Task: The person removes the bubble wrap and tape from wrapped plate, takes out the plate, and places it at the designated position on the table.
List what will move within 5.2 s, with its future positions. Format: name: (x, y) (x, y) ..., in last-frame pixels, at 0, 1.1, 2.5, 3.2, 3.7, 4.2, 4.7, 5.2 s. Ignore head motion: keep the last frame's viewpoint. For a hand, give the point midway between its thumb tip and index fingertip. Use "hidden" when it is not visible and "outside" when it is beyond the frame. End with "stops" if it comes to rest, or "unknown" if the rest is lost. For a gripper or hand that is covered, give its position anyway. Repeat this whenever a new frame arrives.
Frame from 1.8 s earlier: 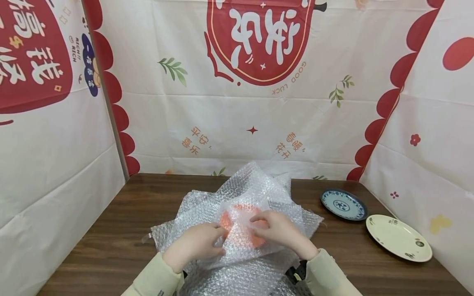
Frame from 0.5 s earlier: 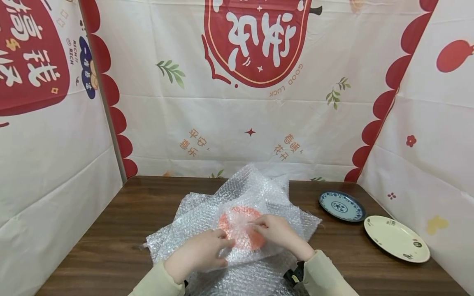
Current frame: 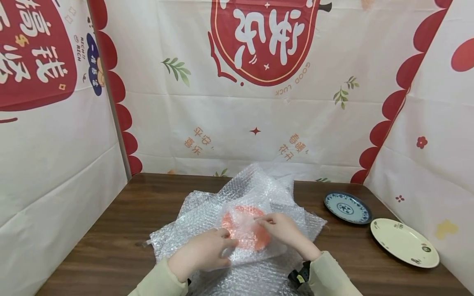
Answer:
bubble wrap sheet: (247, 230) (251, 231) (256, 230) (256, 230) (253, 232) (253, 242) (252, 243) (248, 242)
left hand: (242, 257) (241, 257) (242, 258) (241, 255) (252, 244) outside outside (241, 266)
right hand: (264, 220) (281, 207) (316, 219) (311, 216) (295, 233) (292, 236) (291, 235) (297, 231)

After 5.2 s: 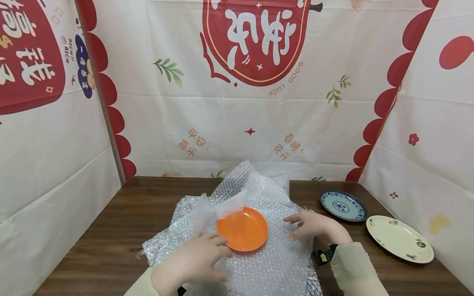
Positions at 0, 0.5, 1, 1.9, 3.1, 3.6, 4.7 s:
left hand: (239, 268) (209, 245) (207, 244) (220, 220) (218, 242) stops
right hand: (294, 231) (294, 231) (294, 232) (286, 235) (271, 230) (271, 228) (269, 224)

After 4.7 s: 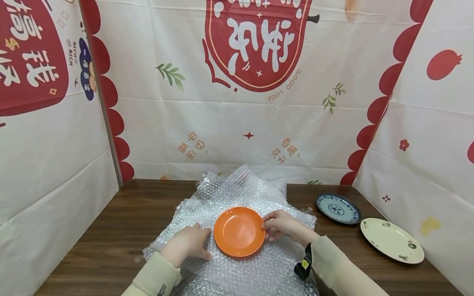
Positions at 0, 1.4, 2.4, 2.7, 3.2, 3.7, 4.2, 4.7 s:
orange plate: (239, 232) (258, 195) (314, 169) (329, 174) (341, 191) (342, 203) stops
right hand: (268, 226) (287, 197) (341, 180) (352, 185) (367, 201) (371, 211) (369, 213) (367, 218)

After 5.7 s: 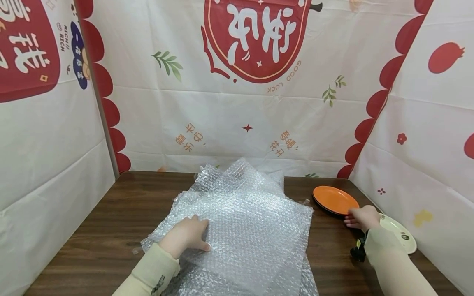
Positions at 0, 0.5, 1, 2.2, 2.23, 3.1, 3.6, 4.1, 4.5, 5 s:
bubble-wrapped pale plate: (270, 180) (270, 180) (270, 180) (270, 180) (267, 182) (260, 182) (268, 177) (280, 170) (286, 157) (285, 153)
right hand: (356, 214) (357, 213) (344, 198) (286, 190) (287, 190) (286, 187) (293, 180) (304, 171) (309, 161) (307, 159)

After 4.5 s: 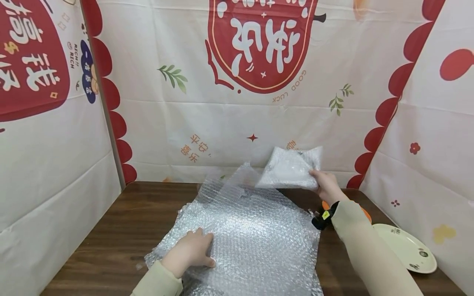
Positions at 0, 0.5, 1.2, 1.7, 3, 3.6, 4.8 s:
bubble-wrapped pale plate: (291, 169) (289, 166) (255, 221) (252, 238) (253, 246) (252, 239) (249, 242)
left hand: (219, 254) (220, 254) (220, 252) (220, 251) (221, 248) (235, 239) (236, 244)
right hand: (316, 171) (314, 169) (280, 215) (275, 231) (271, 219) (259, 221) (257, 241)

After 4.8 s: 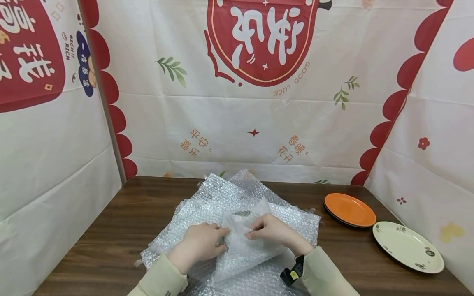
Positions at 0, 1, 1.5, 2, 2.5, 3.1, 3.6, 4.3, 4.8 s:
left hand: (236, 240) (243, 227) (241, 230) (240, 232) (239, 225) (246, 225) (252, 233) (245, 259) (243, 259)
right hand: (257, 238) (251, 236) (255, 239) (253, 239) (255, 232) (256, 224) (262, 228) (302, 244) (309, 280)

